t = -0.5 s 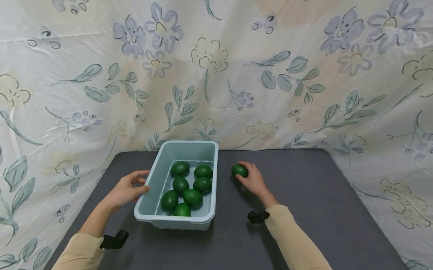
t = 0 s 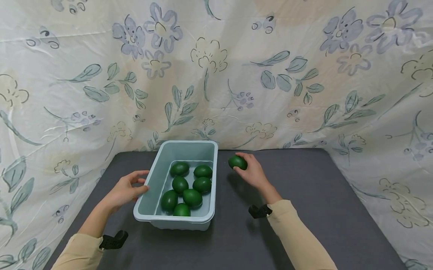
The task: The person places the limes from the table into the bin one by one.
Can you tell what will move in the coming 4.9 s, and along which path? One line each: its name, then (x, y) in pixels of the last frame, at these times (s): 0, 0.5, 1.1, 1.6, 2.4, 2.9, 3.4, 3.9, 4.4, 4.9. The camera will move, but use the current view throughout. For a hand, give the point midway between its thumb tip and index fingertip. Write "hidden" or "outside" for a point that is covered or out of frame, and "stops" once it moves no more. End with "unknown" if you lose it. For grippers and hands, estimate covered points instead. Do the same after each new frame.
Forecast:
green lime: (237, 163) (233, 157) (224, 156) (216, 161) (199, 159) (189, 160) (184, 161) (177, 195) stops
right hand: (236, 161) (231, 156) (221, 156) (214, 162) (196, 159) (187, 159) (181, 160) (181, 157) (187, 157) (205, 158)

